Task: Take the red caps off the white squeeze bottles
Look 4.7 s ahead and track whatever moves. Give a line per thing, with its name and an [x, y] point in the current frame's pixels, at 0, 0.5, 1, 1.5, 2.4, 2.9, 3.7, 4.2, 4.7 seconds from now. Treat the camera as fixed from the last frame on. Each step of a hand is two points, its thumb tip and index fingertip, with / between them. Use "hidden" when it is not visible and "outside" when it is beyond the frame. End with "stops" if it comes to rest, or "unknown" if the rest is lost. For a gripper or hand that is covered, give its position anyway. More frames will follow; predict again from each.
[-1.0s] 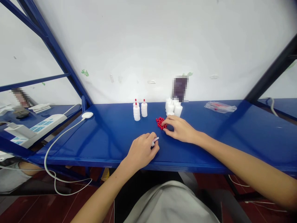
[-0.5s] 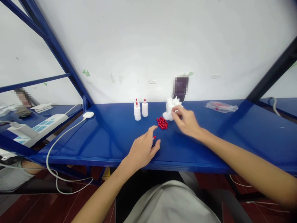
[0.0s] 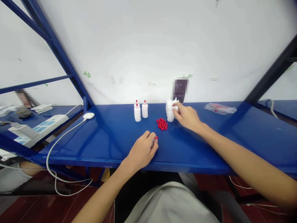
white squeeze bottle: [153, 143] [154, 143] [156, 145] [158, 145] [158, 152] [158, 152] hidden hidden hidden
white squeeze bottle: [137, 114] [137, 114] [137, 114] [137, 114] [137, 114] [137, 114] [137, 114] [137, 114] [150, 127]
small red cap: [137, 105] [137, 105] [137, 105] [137, 105] [137, 105] [137, 105] [137, 105] [136, 106] [155, 121]
left hand: [156, 140]/[156, 143] [158, 143]/[155, 145] [160, 145]/[156, 143] [161, 146]/[159, 147] [164, 151]/[158, 153] [164, 151]/[158, 152] [138, 108]/[135, 112] [137, 108]/[136, 110] [157, 126]/[156, 128]
right hand: [174, 110]/[173, 108] [158, 142]/[161, 145] [159, 142]/[162, 145] [162, 142]/[163, 143] [169, 134]/[173, 136] [167, 131]/[169, 132] [177, 102]/[180, 105] [172, 105]/[175, 108] [163, 121]/[163, 124]

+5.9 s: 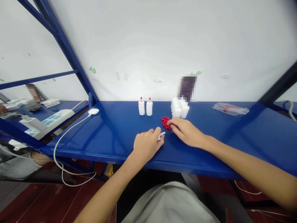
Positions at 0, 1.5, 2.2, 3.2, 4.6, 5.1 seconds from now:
white squeeze bottle: [158, 137] [158, 136] [155, 128] [156, 125] [152, 138] [156, 142]
small red cap: hidden hidden [160, 125] [162, 120] [160, 133] [164, 141]
left hand: [161, 136]/[157, 136] [161, 135]/[158, 130] [160, 127]/[160, 126] [163, 125]/[161, 125] [162, 136]/[151, 144] [164, 143]/[156, 147]
right hand: [172, 126]/[168, 128] [165, 132]/[164, 133] [187, 116]/[190, 119] [165, 124]/[163, 125] [186, 121]/[190, 123] [166, 140]/[166, 139]

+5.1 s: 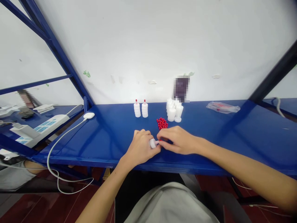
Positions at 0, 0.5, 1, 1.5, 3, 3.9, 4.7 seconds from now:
left hand: [161, 145]/[152, 148] [159, 145]/[153, 147] [161, 145]/[154, 144] [163, 147]/[155, 146] [160, 139]/[158, 140] [162, 141]/[157, 141] [148, 138]/[150, 145]
right hand: [162, 141]/[162, 141] [162, 145]/[164, 147] [160, 144]/[163, 146] [165, 147]/[171, 153] [171, 125]/[167, 123] [164, 133]/[165, 136] [187, 109]/[187, 113]

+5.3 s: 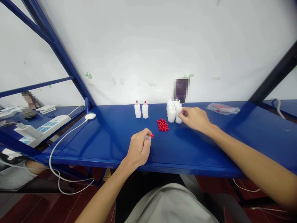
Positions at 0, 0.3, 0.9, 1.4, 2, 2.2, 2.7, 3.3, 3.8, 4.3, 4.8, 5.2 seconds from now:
white squeeze bottle: [148, 139] [151, 141] [156, 145] [153, 142] [154, 143] [154, 143] [154, 140] [151, 140] [153, 141] [154, 143] [157, 145] [157, 147]
left hand: [148, 138]/[152, 141] [156, 138]/[157, 139] [159, 146]/[159, 145] [156, 141]/[155, 143] [157, 142]/[155, 143] [157, 142]/[155, 143] [161, 141]/[158, 131] [153, 138]/[153, 142] [157, 140]/[157, 140] [159, 142]/[156, 145] [162, 146]/[155, 147] [163, 145]/[156, 147]
right hand: [180, 114]/[183, 118] [164, 136]/[162, 132] [162, 143]/[165, 145] [168, 129]/[160, 129] [161, 132]/[161, 133] [163, 132]/[161, 131] [162, 135]/[163, 136] [185, 108]/[186, 111] [175, 118]/[176, 120] [160, 143]/[162, 144] [163, 144]/[165, 145] [170, 126]/[164, 126]

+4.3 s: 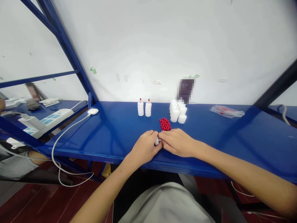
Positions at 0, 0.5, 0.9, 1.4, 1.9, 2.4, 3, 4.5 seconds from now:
right hand: [162, 142]/[163, 143] [165, 143]/[167, 144] [173, 125]/[167, 125] [167, 132]/[166, 132] [168, 134]/[167, 135] [185, 109]/[186, 115] [186, 108]/[188, 113] [164, 141]/[167, 144]

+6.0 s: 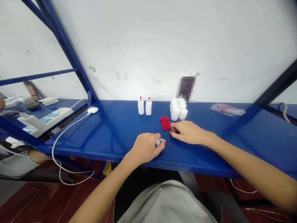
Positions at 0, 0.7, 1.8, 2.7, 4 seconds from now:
white squeeze bottle: [148, 107] [148, 107] [149, 106] [151, 127] [161, 139]
left hand: [164, 140]/[156, 145] [163, 141]/[162, 140] [152, 105]/[148, 98] [158, 124]/[154, 130] [160, 141]/[160, 138]
right hand: [172, 132]/[178, 134] [163, 135]/[167, 139] [186, 105]/[187, 107] [177, 113]/[175, 107] [166, 138]/[168, 139]

